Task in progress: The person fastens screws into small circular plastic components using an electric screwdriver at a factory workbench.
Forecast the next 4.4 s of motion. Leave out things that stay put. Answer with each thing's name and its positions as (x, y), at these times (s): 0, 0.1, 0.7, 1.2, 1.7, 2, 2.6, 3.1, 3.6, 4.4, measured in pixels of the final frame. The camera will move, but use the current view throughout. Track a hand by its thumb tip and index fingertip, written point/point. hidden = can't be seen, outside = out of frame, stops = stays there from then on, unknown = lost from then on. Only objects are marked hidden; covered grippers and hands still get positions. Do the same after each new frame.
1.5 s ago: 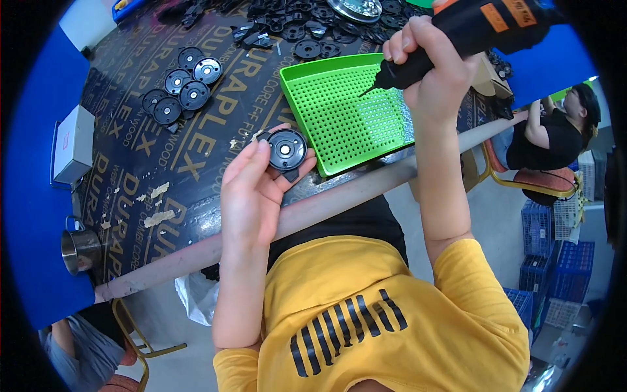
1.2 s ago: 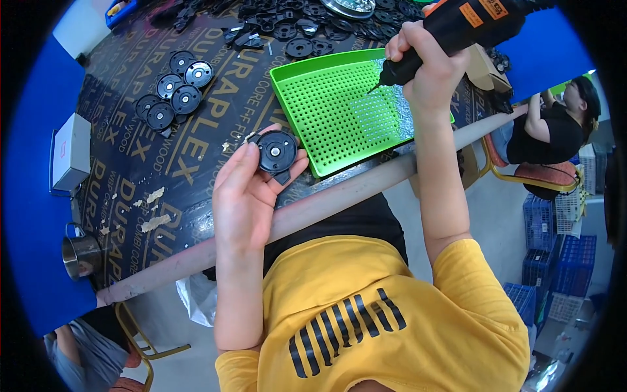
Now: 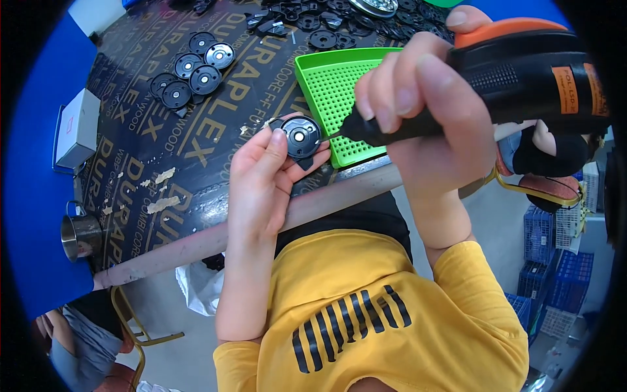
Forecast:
black and orange electric screwdriver: (490, 83) (476, 83) (455, 70) (458, 72) (531, 132) (531, 154) (507, 127) (503, 124) (515, 54) (457, 32)
round black plastic component: (299, 137) (299, 137) (298, 137) (299, 137) (298, 248) (214, 261) hidden hidden hidden hidden
round black plastic component: (163, 84) (163, 84) (163, 84) (163, 84) (163, 84) (163, 84) (163, 84) (165, 86) (163, 108) (295, 143)
left hand: (279, 128)/(300, 118) (280, 129)/(300, 118) (280, 128)/(302, 119) (282, 128)/(304, 121) (279, 252)/(302, 228) (212, 259)/(213, 252) (156, 206)/(171, 202) (163, 76)/(159, 85) (148, 87)/(160, 87) (296, 141)/(302, 132)
right hand: (435, 71)/(443, 4) (393, 80)/(417, 18) (358, 81)/(369, 8) (331, 97)/(351, 39) (548, 191)/(509, 85) (551, 196)/(507, 117) (468, 149)/(481, 98) (455, 136)/(472, 102) (489, 48)/(495, 32) (425, 27)/(433, 23)

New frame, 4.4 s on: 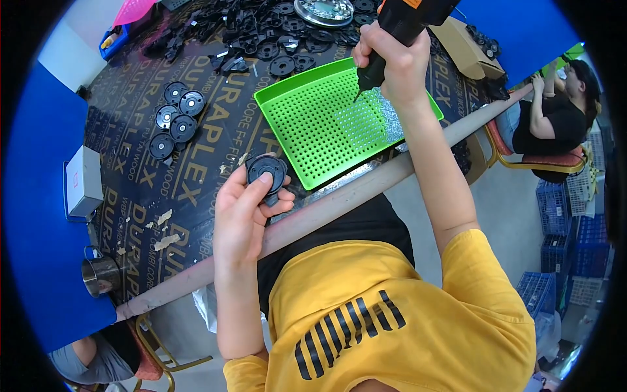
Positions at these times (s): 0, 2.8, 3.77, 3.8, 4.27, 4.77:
black and orange electric screwdriver: (400, 24) (400, 33) (402, 32) (404, 32) (398, 32) (434, 32)
left hand: (266, 173)/(272, 162) (262, 169)/(268, 162) (260, 167)/(268, 160) (259, 167)/(268, 159) (235, 165)/(263, 156) (244, 162)/(267, 151)
right hand: (365, 31)/(374, 23) (463, 22)/(401, 5) (430, 2)/(386, 8) (435, 2)/(391, 8) (434, 3)/(389, 10) (492, 11)/outside

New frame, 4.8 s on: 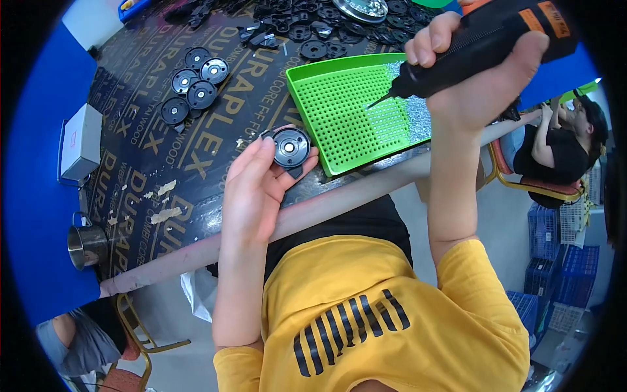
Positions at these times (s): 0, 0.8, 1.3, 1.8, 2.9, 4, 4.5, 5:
black and orange electric screwdriver: (480, 47) (364, 47) (350, 53) (439, 31) (453, 41) (367, 49) (357, 59) (457, 32)
round black plastic component: (290, 147) (291, 150) (287, 153) (281, 149) hidden (288, 148) (287, 149) (273, 232)
right hand: (530, 41)/(497, 14) outside outside/(289, 25) (507, 27)/(439, 1) (490, 26)/(447, 18) (449, 23)/(324, 16) (392, 93)/(290, 60) (509, 46)/(456, 10)

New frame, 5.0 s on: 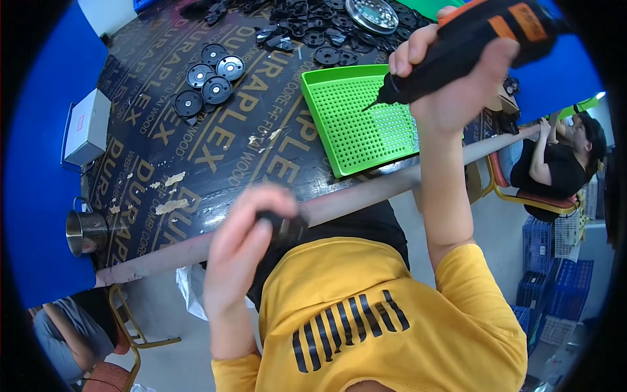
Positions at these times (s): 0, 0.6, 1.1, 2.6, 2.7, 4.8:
black and orange electric screwdriver: (465, 49) (450, 54) (444, 48) (416, 55) (413, 56) (475, 64)
round black plastic component: (282, 227) (215, 265) hidden hidden hidden hidden
round black plastic component: (188, 103) (188, 103) (161, 114) (307, 157) (306, 157) (302, 147)
left hand: (268, 223)/(285, 205) (221, 281)/(217, 271) (168, 103)/(160, 106) (310, 154)/(312, 151) (309, 154)/(312, 151) (285, 139)/(303, 134)
right hand: (511, 64)/(467, 30) (472, 48)/(421, 36) (468, 47)/(421, 40) (440, 55)/(327, 32) (415, 61)/(322, 41) (532, 79)/(473, 29)

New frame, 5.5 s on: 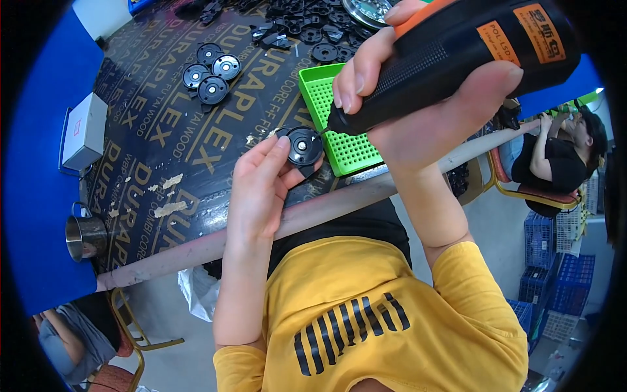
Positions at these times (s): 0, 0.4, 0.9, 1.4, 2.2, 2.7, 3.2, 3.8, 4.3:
black and orange electric screwdriver: (446, 64) (440, 62) (407, 46) (464, 47) (456, 56) (456, 55) (493, 64) (445, 69) (428, 68)
right hand: (495, 63)/(377, 16) (437, 73)/(357, 34) (475, 70)/(326, 37) (524, 85)/(481, 29) (488, 55)/(435, 35) (489, 57)/(435, 34) (549, 66)/(464, 21) (530, 88)/(391, 22) (495, 100)/(354, 33)

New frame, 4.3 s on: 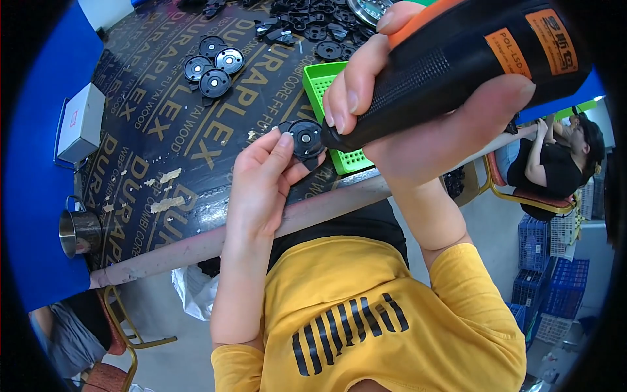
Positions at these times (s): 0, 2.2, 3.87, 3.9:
black and orange electric screwdriver: (451, 71) (468, 118) (480, 138) (477, 142)
left hand: (289, 131)/(310, 130) (78, 310)/(80, 309) (230, 256)/(231, 256) (233, 252)/(234, 253)
right hand: (513, 107)/(376, 30) (442, 127)/(449, 114) (446, 146)/(450, 128) (454, 148)/(459, 133)

